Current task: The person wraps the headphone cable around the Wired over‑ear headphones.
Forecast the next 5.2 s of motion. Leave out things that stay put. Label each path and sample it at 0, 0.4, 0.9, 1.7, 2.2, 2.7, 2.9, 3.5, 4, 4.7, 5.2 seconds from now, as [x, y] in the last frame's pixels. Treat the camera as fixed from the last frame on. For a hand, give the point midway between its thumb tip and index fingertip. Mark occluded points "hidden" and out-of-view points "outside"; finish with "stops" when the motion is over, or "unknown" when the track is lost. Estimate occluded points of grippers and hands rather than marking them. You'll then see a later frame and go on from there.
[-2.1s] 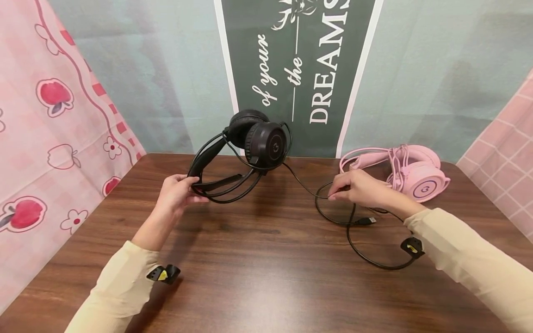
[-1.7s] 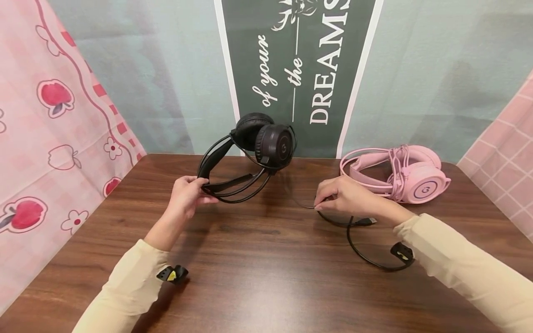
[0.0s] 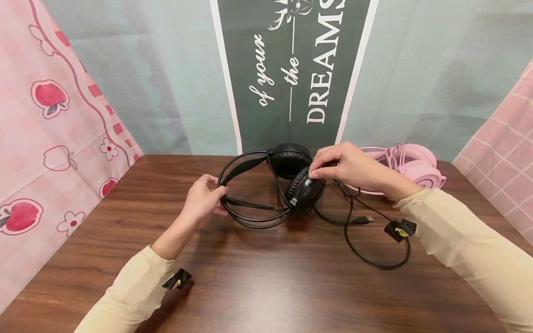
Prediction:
black wired over-ear headphones: [274, 185] [279, 190] [283, 199] [287, 205] [291, 209] [293, 218] [296, 219] [297, 221] [292, 219] [285, 215] [280, 213]
left hand: [228, 188] [232, 191] [236, 196] [236, 201] [241, 202] [246, 202] [247, 202] [248, 201] [242, 198] [233, 195] [229, 194]
right hand: [316, 176] [318, 176] [329, 163] [341, 154] [340, 147] [333, 150] [329, 151] [327, 157] [335, 158] [349, 155] [353, 159]

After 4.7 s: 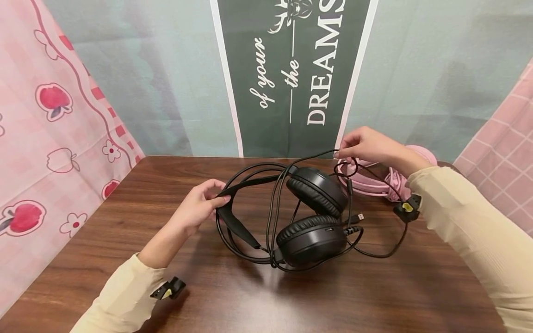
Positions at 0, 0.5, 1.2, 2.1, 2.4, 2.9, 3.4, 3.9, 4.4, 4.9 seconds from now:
black wired over-ear headphones: [285, 216] [280, 214] [269, 202] [257, 187] [255, 184] [250, 188] [246, 189] [244, 189] [239, 184] [234, 183]
left hand: [234, 197] [230, 196] [217, 190] [203, 181] [201, 179] [198, 185] [196, 189] [194, 189] [189, 189] [186, 190]
right hand: [349, 157] [352, 160] [363, 152] [366, 136] [368, 130] [362, 141] [364, 152] [366, 154] [367, 164] [367, 173]

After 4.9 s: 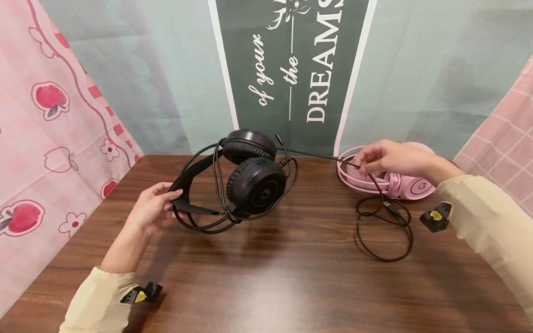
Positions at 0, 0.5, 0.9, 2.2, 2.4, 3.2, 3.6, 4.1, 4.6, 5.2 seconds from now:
black wired over-ear headphones: [233, 181] [238, 189] [237, 186] [238, 187] [237, 187] [237, 185] [235, 173] [238, 166] [242, 166] [247, 166]
left hand: [185, 189] [188, 194] [186, 194] [187, 194] [187, 194] [189, 195] [188, 193] [193, 189] [199, 188] [204, 186]
right hand: [367, 171] [372, 188] [399, 202] unknown

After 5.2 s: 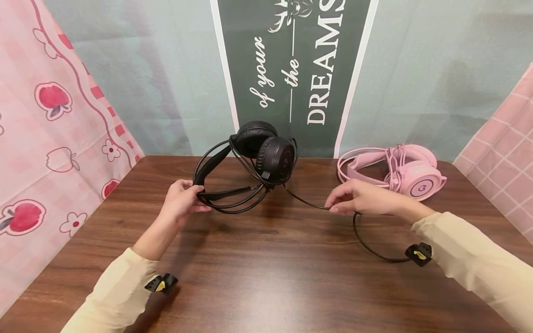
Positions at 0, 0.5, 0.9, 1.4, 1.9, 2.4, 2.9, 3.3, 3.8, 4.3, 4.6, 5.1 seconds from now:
black wired over-ear headphones: [247, 167] [252, 167] [256, 168] [259, 170] [260, 178] [264, 184] [265, 187] [266, 193] [269, 190] [271, 189] [271, 188] [274, 193]
left hand: [204, 187] [209, 186] [212, 185] [216, 185] [218, 186] [219, 191] [218, 193] [221, 194] [224, 191] [226, 192] stops
right hand: [336, 213] [323, 210] [320, 203] [312, 200] [309, 185] [316, 177] [321, 172] [312, 191] [301, 186] [310, 165] [319, 159] [326, 151]

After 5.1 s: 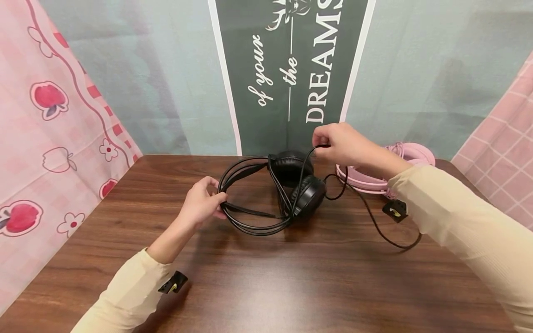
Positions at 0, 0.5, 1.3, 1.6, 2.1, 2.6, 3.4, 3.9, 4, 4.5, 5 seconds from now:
black wired over-ear headphones: [272, 192] [276, 198] [283, 205] [288, 207] [291, 211] [294, 218] [291, 217] [284, 213] [281, 213] [272, 198] [266, 186]
left hand: [227, 195] [228, 197] [234, 199] [237, 201] [241, 201] [246, 204] [240, 199] [231, 193] [229, 192] [218, 184] [213, 181]
right hand: [325, 150] [334, 146] [331, 126] [328, 125] [321, 127] [316, 138] [327, 157] [338, 163] [341, 164] [353, 166] [358, 159]

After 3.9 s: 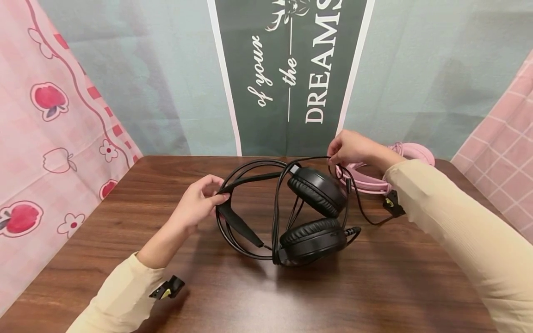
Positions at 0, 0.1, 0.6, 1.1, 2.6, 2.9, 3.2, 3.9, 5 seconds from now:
black wired over-ear headphones: [283, 214] [280, 213] [272, 198] [265, 186] [258, 186] [258, 187] [251, 180] [244, 167] [244, 172]
left hand: [231, 193] [229, 192] [218, 185] [213, 182] [207, 184] [207, 184] [201, 184] [194, 182] [197, 187]
right hand: [337, 163] [340, 164] [352, 166] [357, 159] [359, 167] [358, 164] [371, 162] [374, 157] [361, 187]

